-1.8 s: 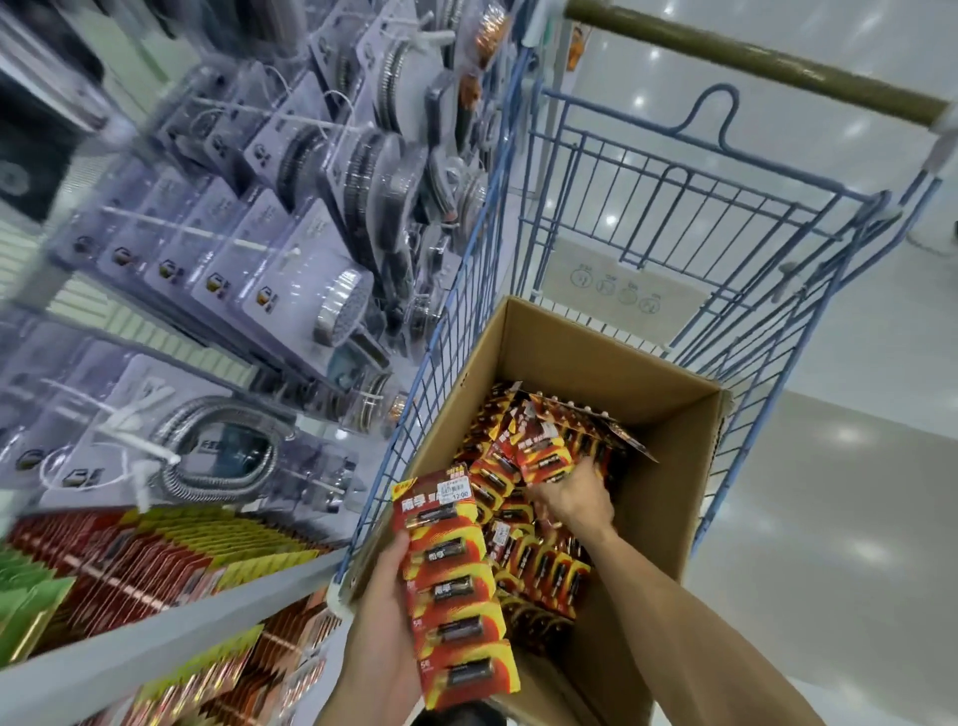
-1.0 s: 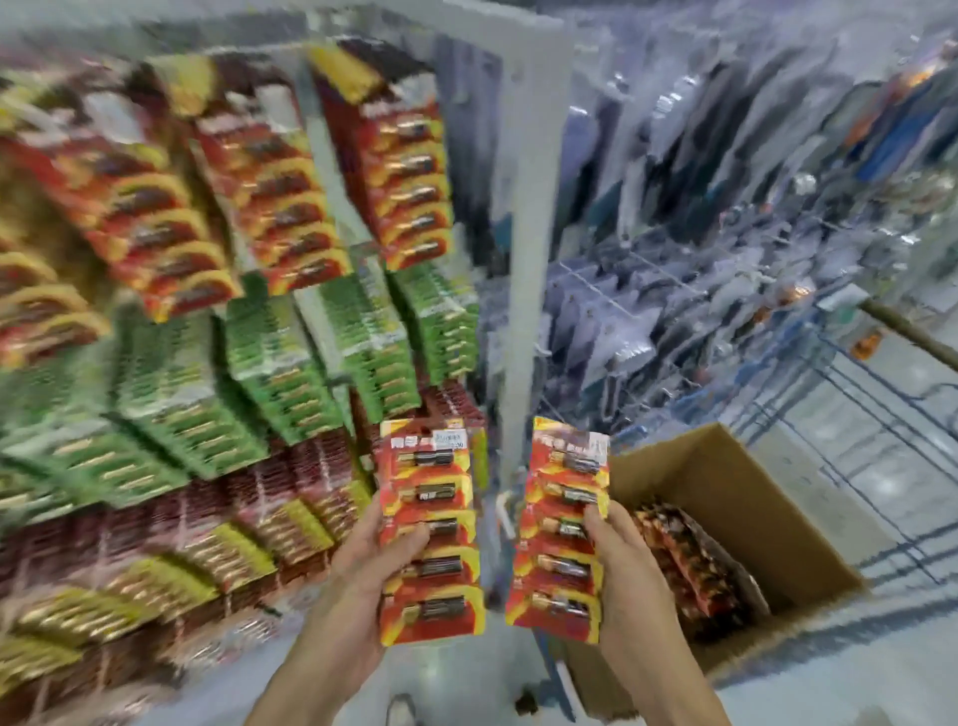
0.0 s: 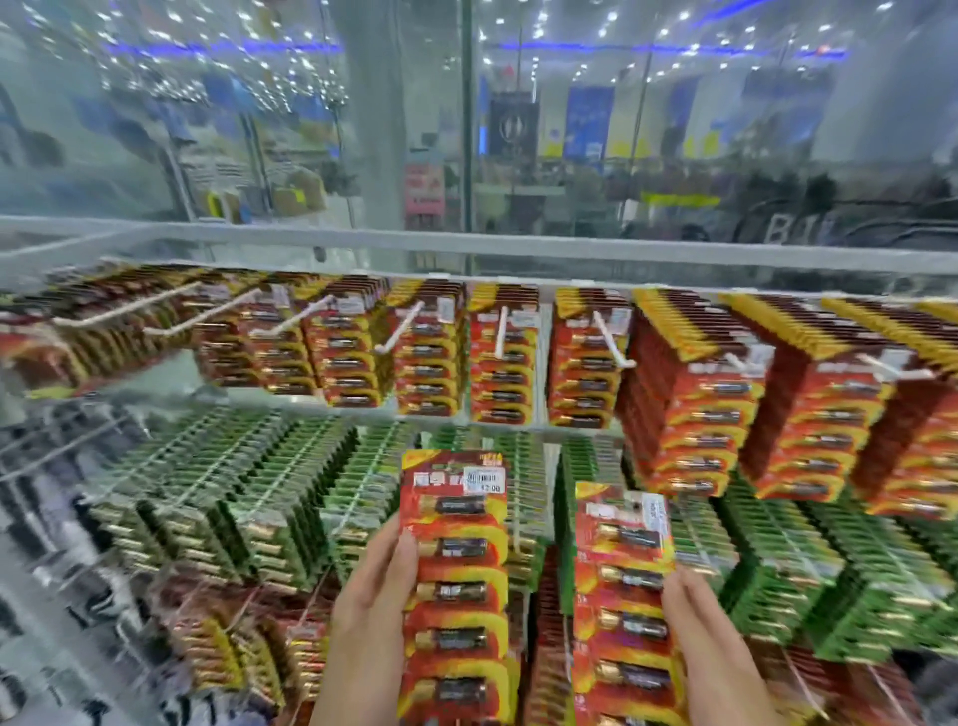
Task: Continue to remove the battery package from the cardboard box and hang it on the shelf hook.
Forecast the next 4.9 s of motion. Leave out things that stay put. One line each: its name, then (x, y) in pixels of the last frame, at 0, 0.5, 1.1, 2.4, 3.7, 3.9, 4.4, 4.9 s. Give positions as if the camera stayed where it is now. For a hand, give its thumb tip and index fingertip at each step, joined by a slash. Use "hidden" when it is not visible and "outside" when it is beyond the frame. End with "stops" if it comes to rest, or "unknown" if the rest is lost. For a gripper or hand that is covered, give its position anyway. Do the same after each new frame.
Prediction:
red and yellow battery pack: (455, 590) (372, 453) (411, 388) (426, 368) stops
red and yellow battery pack: (627, 621) (547, 600) (574, 497) (576, 374) hidden hidden hidden hidden
left hand: (416, 527)/(424, 503) (325, 407)/(344, 383) (380, 355)/(408, 366) (379, 374)/(378, 364) outside outside outside outside
right hand: (661, 555)/(657, 568) (583, 549)/(571, 529) (640, 454)/(627, 435) (617, 386)/(616, 383) outside outside outside outside

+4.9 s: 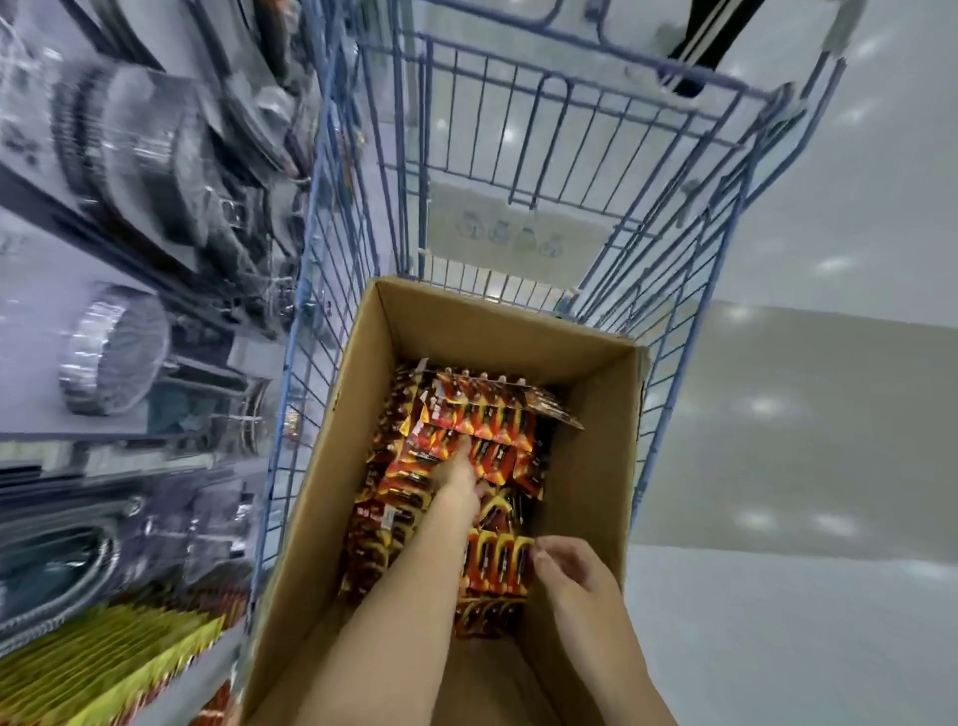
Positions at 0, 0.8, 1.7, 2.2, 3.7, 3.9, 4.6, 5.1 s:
red and yellow battery pack: (461, 449) (418, 529) (412, 698) hidden hidden hidden hidden hidden
red and yellow battery pack: (482, 415) (480, 410) (605, 586) outside hidden hidden hidden hidden
left hand: (474, 443)/(472, 460) (423, 522)/(416, 510) outside/(398, 673) unknown
right hand: (542, 543)/(532, 540) (543, 388)/(540, 406) (654, 722)/(630, 619) unknown

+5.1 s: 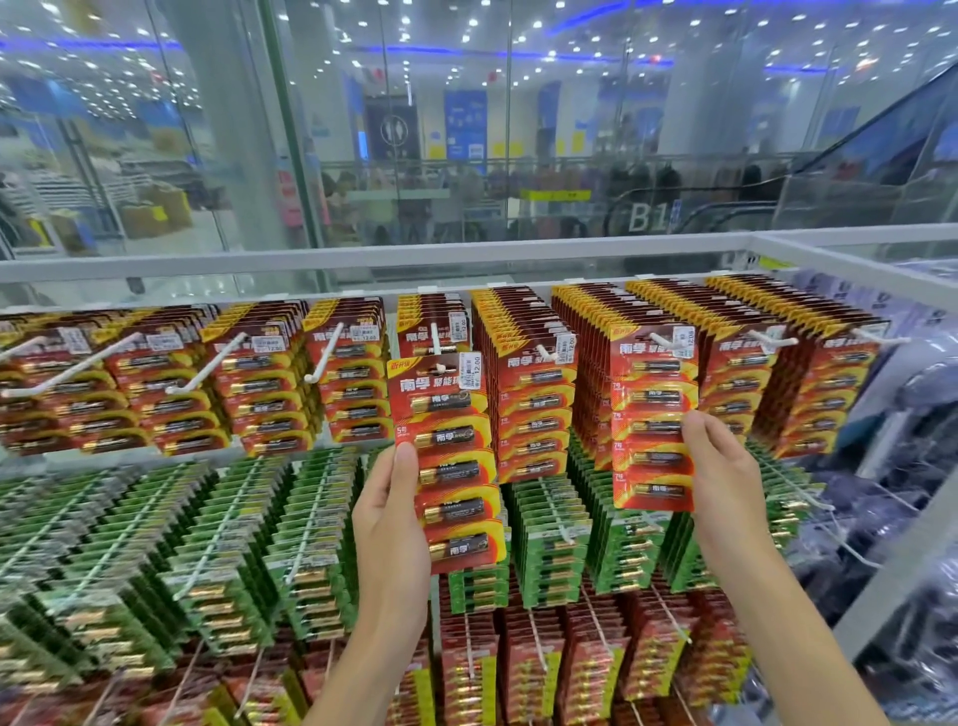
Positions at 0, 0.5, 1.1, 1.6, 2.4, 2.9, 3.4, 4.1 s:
red and yellow battery pack: (448, 464) (442, 397) (438, 371) stops
left hand: (409, 450)/(442, 441) (413, 375)/(431, 390) (455, 550)/(467, 549) outside outside outside outside outside
right hand: (700, 404)/(663, 399) (679, 402)/(657, 412) (790, 628)/(778, 627) outside outside outside outside outside

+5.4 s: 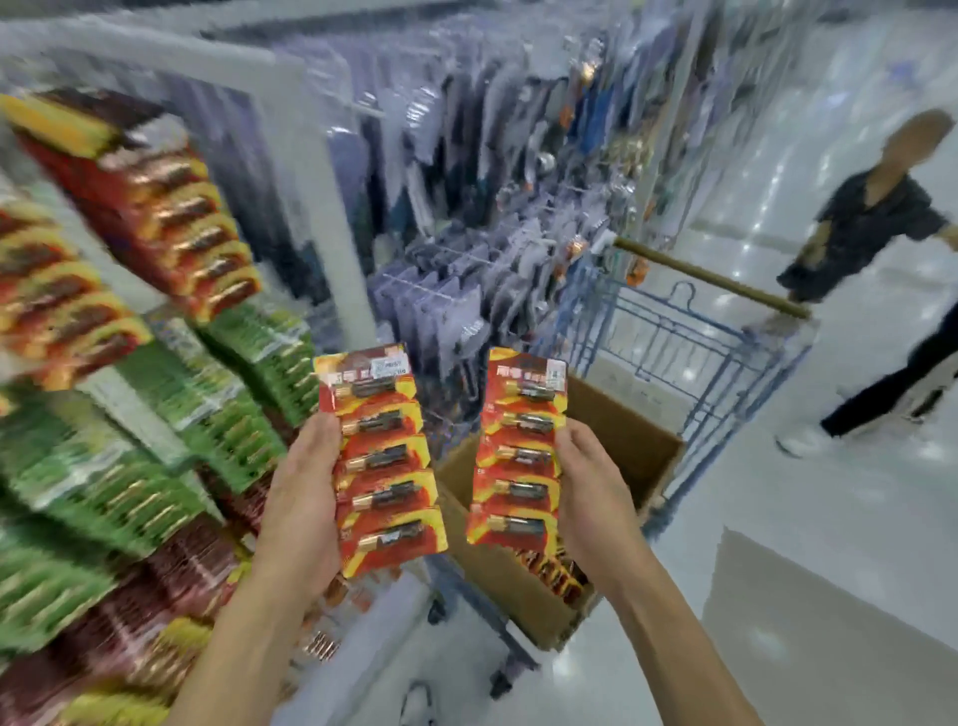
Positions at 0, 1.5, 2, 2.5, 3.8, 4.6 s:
red and yellow battery pack: (380, 460) hidden hidden outside outside hidden
red and yellow battery pack: (519, 452) outside outside outside outside hidden
right hand: (555, 422)/(530, 422) outside unknown

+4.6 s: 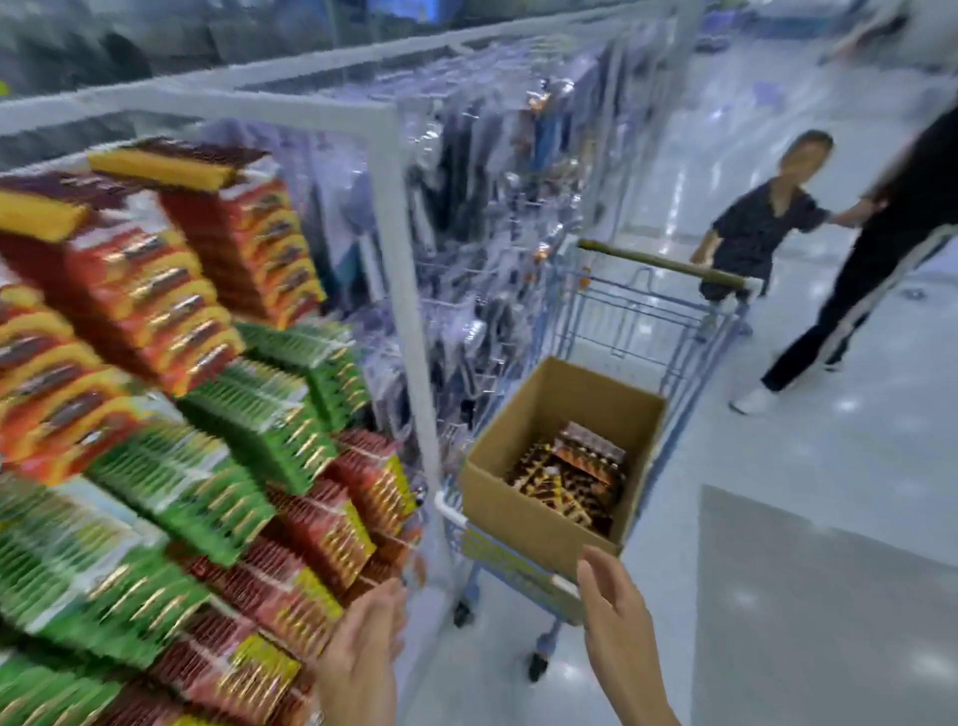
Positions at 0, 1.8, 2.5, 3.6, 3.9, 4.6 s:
red and yellow battery pack: hidden hidden (543, 433) (539, 395) (533, 406) (294, 543)
red and yellow battery pack: hidden (587, 432) (583, 440) (627, 395) (628, 420) (459, 467)

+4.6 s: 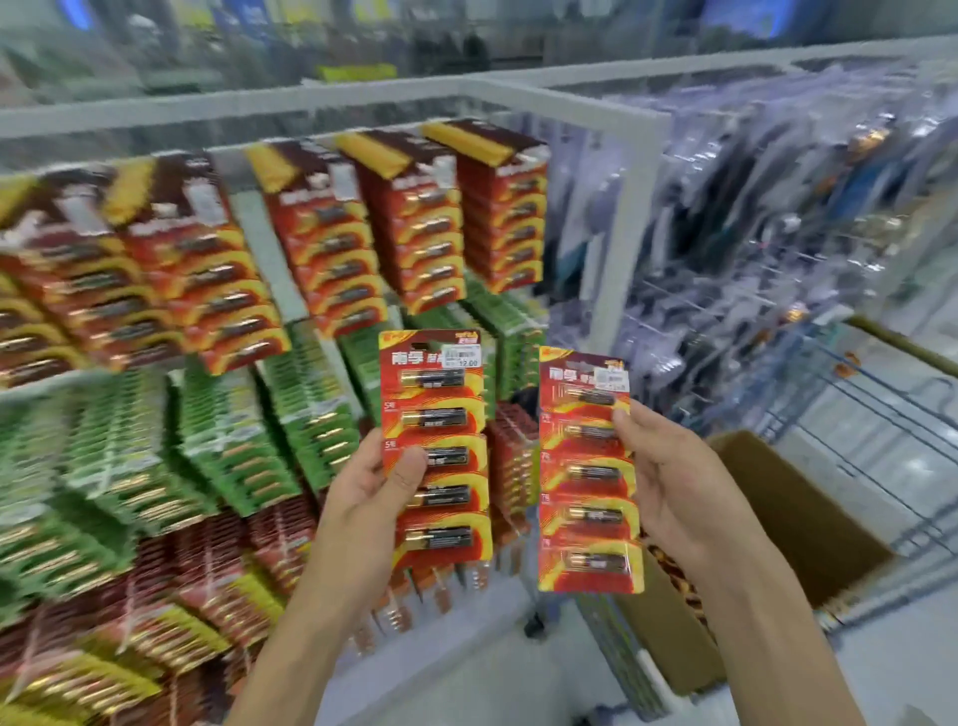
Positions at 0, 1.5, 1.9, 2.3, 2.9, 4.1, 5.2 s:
red and yellow battery pack: (436, 449) (59, 453) (51, 419) (49, 366) (71, 314) hidden hidden
red and yellow battery pack: (588, 472) (369, 282) (352, 275) (340, 271) (346, 271) (337, 262) hidden
left hand: (420, 452)/(434, 424) outside/(69, 414) outside/(41, 386) outside/(46, 343) (6, 292)/(64, 298) (423, 550)/(441, 552) (681, 504)/(695, 507)
right hand: (611, 412)/(574, 404) (377, 226)/(355, 231) (354, 221)/(340, 227) (354, 225)/(339, 234) (362, 236)/(354, 247) (600, 620)/(588, 614) (781, 603)/(771, 597)

